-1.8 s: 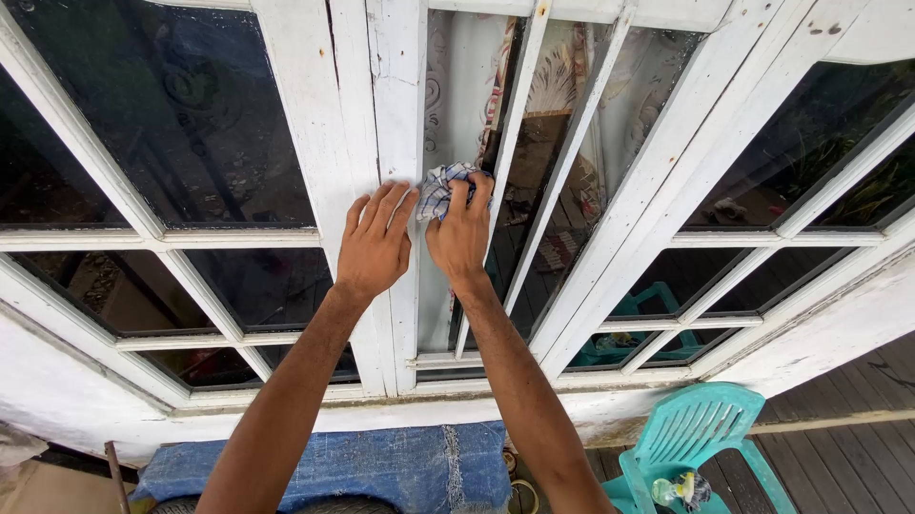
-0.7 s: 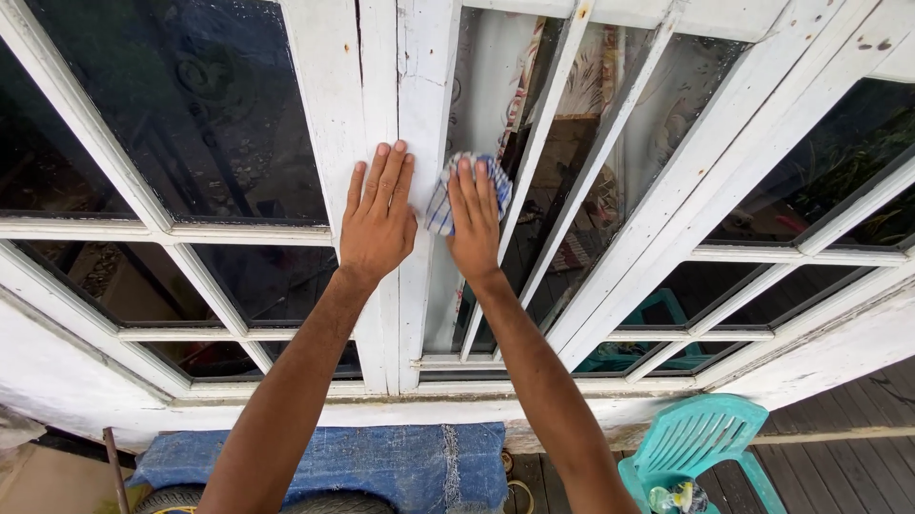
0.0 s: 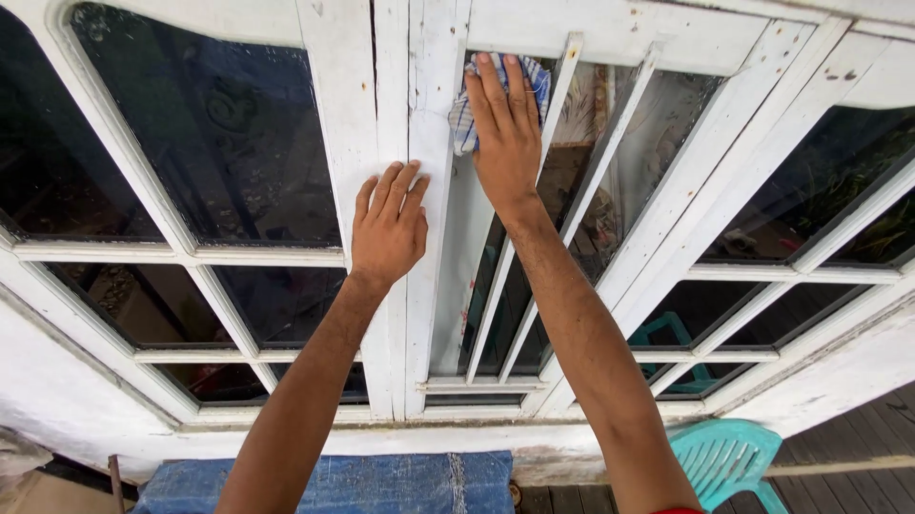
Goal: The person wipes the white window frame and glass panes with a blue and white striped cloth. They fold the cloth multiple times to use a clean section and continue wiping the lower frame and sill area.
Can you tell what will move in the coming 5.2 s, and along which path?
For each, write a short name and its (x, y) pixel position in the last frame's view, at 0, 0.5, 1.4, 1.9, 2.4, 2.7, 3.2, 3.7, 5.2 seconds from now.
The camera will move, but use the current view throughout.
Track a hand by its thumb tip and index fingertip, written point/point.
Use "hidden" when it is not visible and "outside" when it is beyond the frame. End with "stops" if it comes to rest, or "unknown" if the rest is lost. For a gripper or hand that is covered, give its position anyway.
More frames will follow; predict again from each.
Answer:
blue and white striped cloth: (497, 100) (500, 94) (471, 203) (486, 172) (468, 288) (480, 230) (470, 291) (584, 119) (502, 345)
left hand: (417, 205)/(426, 176) (430, 177)/(446, 123) (423, 224)/(439, 184) (414, 248)/(428, 213) (406, 258)/(424, 222) (412, 259)/(425, 221) (440, 266)/(451, 234) (506, 207)/(519, 166) (487, 336)/(490, 301)
right hand: (501, 106)/(468, 72) (495, 97)/(475, 62) (462, 225)/(451, 183) (470, 179)/(452, 156) (461, 295)/(441, 278) (468, 238)/(453, 212) (469, 306)/(452, 285) (594, 139)/(575, 98) (513, 355)/(497, 329)

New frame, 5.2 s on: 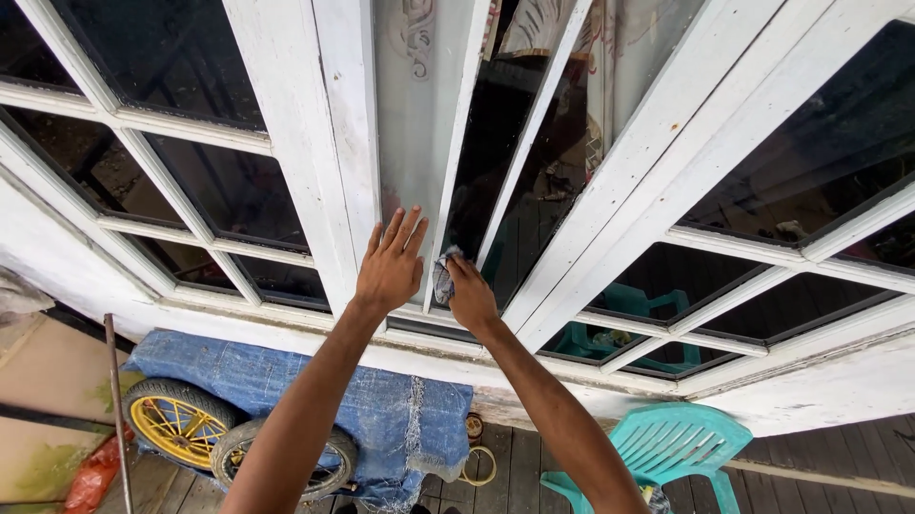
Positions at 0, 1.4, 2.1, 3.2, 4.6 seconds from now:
blue and white striped cloth: (448, 276) (620, 53) (558, 163) (551, 181) (554, 164)
left hand: (420, 259)/(428, 221) (545, 107)/(569, 39) (508, 194)/(521, 149) (482, 210)/(499, 170) (514, 181)/(526, 132)
right hand: (457, 288)/(445, 257) (583, 90)/(588, 24) (536, 180)/(530, 145) (538, 192)/(519, 163) (542, 182)/(530, 138)

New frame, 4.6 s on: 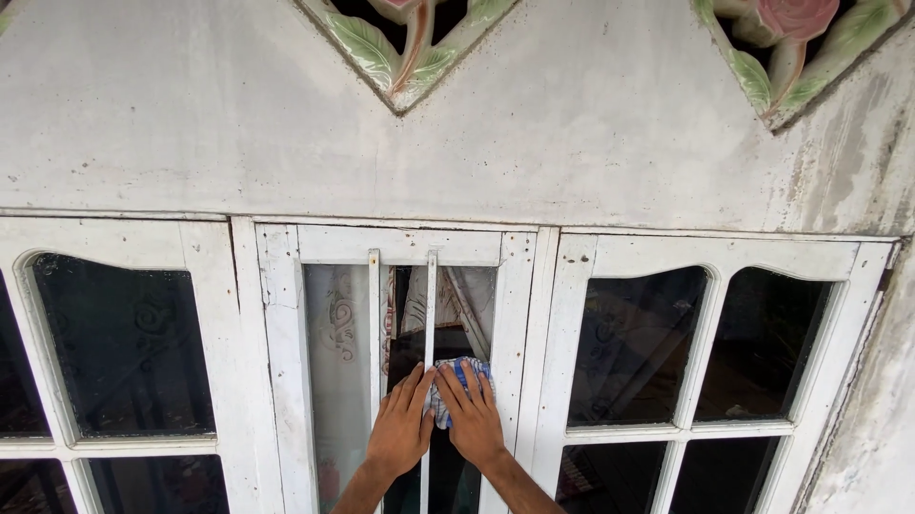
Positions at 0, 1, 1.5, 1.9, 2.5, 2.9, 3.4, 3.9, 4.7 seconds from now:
blue and white striped cloth: (459, 388) (462, 436) (462, 400) (458, 447) (486, 351) (461, 512) (413, 365) outside (402, 481)
left hand: (433, 409)/(432, 370) (428, 475)/(435, 437) (419, 469)/(423, 426) (419, 462)/(421, 422) (425, 433)/(425, 399) (392, 454)/(399, 419) (363, 441)/(365, 411) (340, 501)/(353, 468) outside/(324, 490)
right hand: (456, 405)/(435, 373) (454, 451)/(438, 424) (451, 415)/(437, 386) (454, 461)/(435, 432) (472, 361)/(467, 341) outside/(451, 503) (413, 381)/(400, 354) outside/(394, 513) outside/(408, 474)

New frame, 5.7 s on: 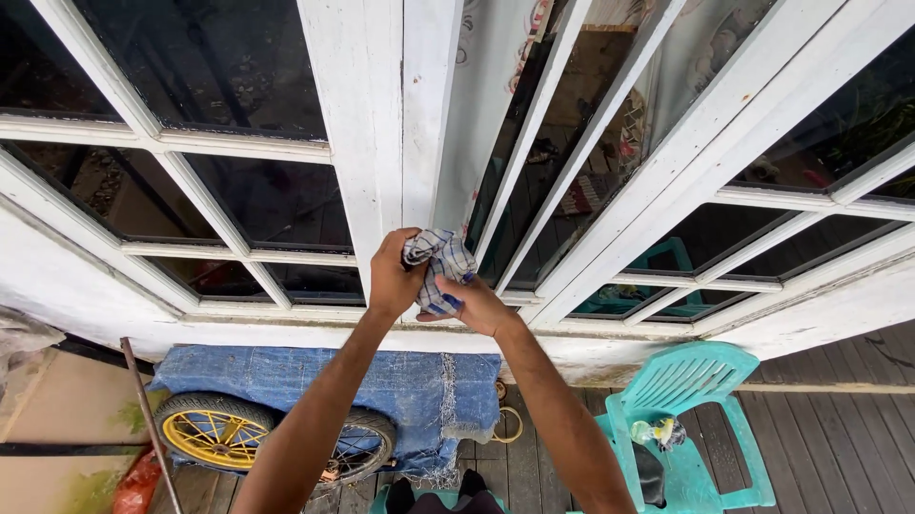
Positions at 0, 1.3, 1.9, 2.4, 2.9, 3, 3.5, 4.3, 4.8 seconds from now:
blue and white striped cloth: (440, 268) (461, 222) (479, 164) (470, 210) (462, 224) (454, 252) (458, 205) (484, 216) (504, 145)
left hand: (423, 254)/(419, 232) (414, 185)/(435, 148) (409, 196)/(433, 169) (410, 199)/(435, 172) (415, 210)/(433, 172) (419, 221)/(432, 173) (460, 209)/(450, 187) (481, 222)/(495, 203) (497, 148)/(519, 119)
right hand: (429, 276)/(425, 256) (463, 230)/(447, 210) (478, 169)/(464, 146) (463, 225)/(454, 204) (467, 235)/(449, 206) (457, 271)/(443, 237) (441, 265)/(455, 209) (520, 302)/(522, 276) (522, 277)/(522, 254)

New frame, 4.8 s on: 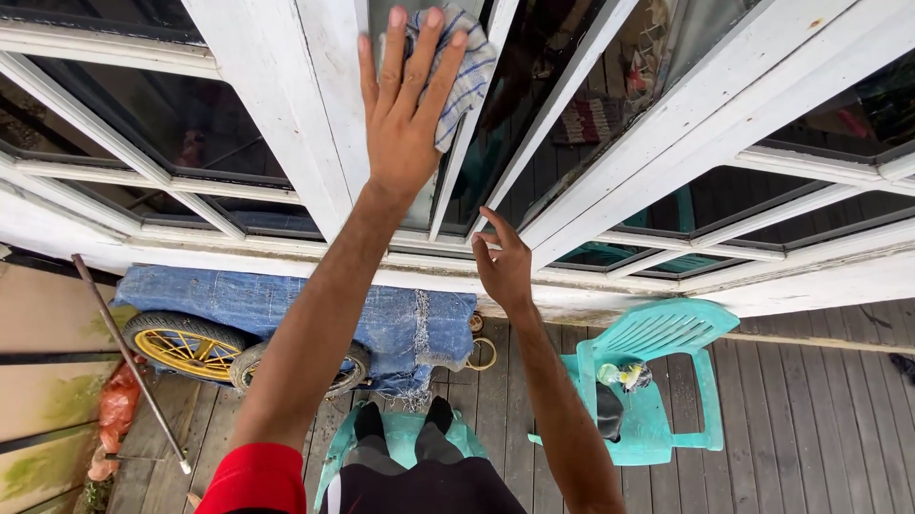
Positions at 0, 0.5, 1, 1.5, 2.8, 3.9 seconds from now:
blue and white striped cloth: (446, 71) (387, 249) (535, 76) (455, 227) (529, 232) (537, 202)
left hand: (438, 73)/(467, 32) (394, 265)/(402, 237) (529, 100)/(564, 70) (458, 241)/(466, 215) (518, 228)/(516, 204) (527, 154)/(527, 127)
right hand: (479, 240)/(483, 211) (484, 273)/(478, 252) (504, 261)/(500, 246) (526, 282)/(521, 267) (534, 233)/(557, 195) (537, 224)/(535, 189)

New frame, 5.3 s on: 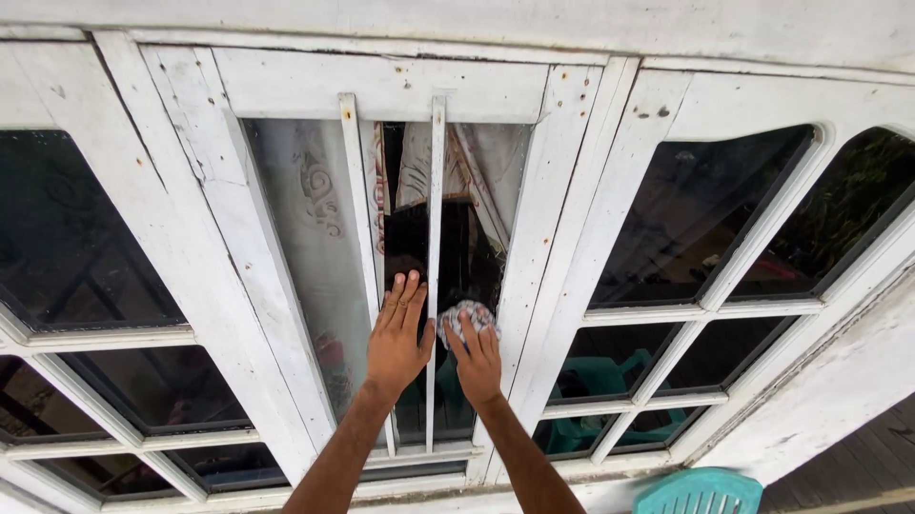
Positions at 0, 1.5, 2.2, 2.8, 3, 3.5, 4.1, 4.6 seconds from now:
blue and white striped cloth: (466, 324) (468, 318) (460, 408) (475, 382) (470, 429) (460, 403) (458, 383) (456, 409)
left hand: (431, 318)/(427, 286) (437, 325)/(427, 285) (438, 338)/(429, 299) (431, 353)/(424, 315) (428, 362)/(424, 316) (409, 362)/(426, 324) (422, 388)/(428, 353) (421, 467)/(419, 431)
right hand: (462, 337)/(460, 313) (469, 336)/(450, 322) (460, 421)/(445, 414) (479, 386)/(475, 370) (478, 448)/(469, 417) (459, 413)/(452, 411) (454, 400)/(452, 385) (468, 426)/(454, 404)

